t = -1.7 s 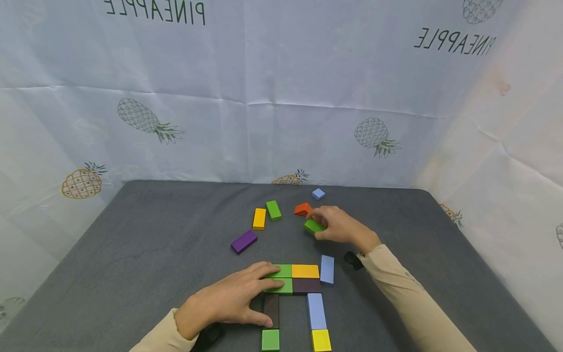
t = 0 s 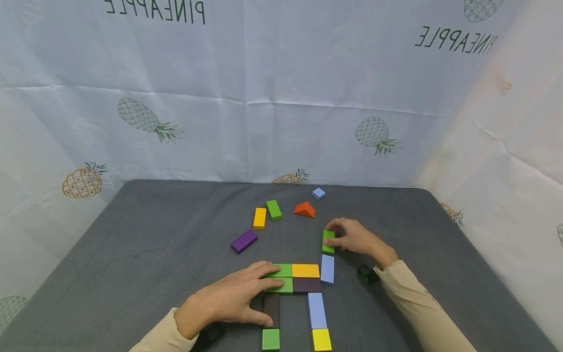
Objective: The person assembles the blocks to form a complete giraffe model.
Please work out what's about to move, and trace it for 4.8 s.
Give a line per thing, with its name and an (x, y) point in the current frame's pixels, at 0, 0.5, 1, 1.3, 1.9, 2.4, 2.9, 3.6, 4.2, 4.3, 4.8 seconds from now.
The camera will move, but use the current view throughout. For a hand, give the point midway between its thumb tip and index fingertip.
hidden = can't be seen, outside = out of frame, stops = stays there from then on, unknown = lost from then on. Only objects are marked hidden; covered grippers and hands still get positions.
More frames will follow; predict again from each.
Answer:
right hand: (326, 239) (326, 242) (325, 243) (326, 245) (327, 248) (323, 241) (310, 229) (291, 219) (277, 216) (276, 216) (269, 218)

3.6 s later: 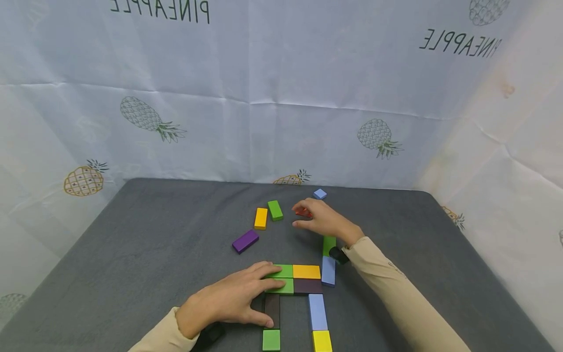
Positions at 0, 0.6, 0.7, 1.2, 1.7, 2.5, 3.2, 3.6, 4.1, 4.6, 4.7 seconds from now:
green rectangular block: (275, 210) (275, 210) (275, 210) (275, 209) (277, 210) (280, 216) (289, 212) (296, 210) (309, 209) (320, 212) (322, 213)
right hand: (292, 220) (279, 216) (277, 216) (271, 219) (272, 222) (275, 221) (284, 215) (291, 213) (305, 212) (316, 215) (318, 216)

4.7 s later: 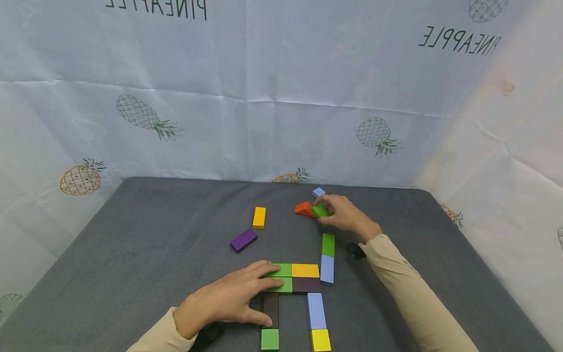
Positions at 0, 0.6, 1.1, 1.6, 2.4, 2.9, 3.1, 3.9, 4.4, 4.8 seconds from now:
green rectangular block: (321, 212) (328, 217) (330, 222) stops
right hand: (317, 214) (325, 217) (324, 219) (326, 222) (325, 221) (320, 217) (314, 216) (288, 216) (275, 219) (265, 221)

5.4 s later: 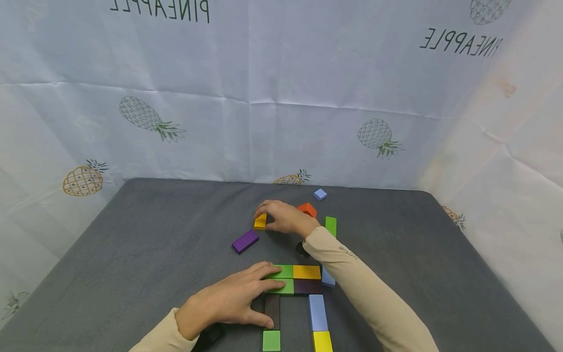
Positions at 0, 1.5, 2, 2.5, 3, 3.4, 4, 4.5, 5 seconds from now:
yellow rectangular block: (260, 220) (274, 219) (282, 212) (291, 207) (300, 206) (312, 205) (324, 203) (332, 204) (334, 208)
right hand: (258, 226) (270, 224) (277, 216) (284, 209) (296, 207) (307, 205) (321, 201) (330, 200) (333, 204)

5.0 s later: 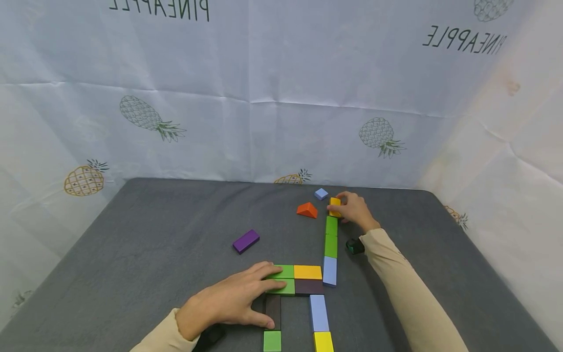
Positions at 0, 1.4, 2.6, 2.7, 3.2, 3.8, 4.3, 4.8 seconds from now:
small light blue square block: (321, 195) (321, 195) (327, 196) (330, 196) stops
right hand: (334, 204) (327, 201) (323, 199) (325, 199) (330, 199) (331, 200) (331, 199) (318, 203)

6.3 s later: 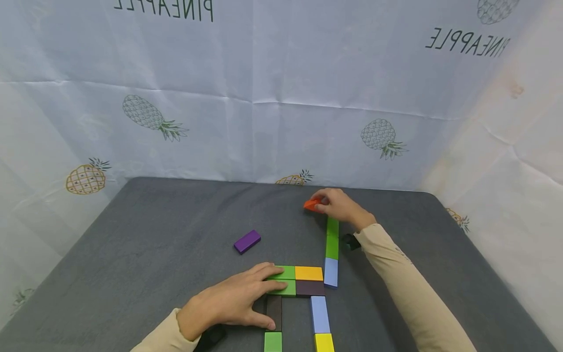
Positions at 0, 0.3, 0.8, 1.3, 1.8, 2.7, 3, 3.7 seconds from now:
orange-red triangular block: (313, 205) (320, 203) (333, 202) (347, 201) (350, 205) (350, 201) stops
right hand: (314, 204) (322, 201) (336, 198) (350, 198) (354, 201) (351, 201) stops

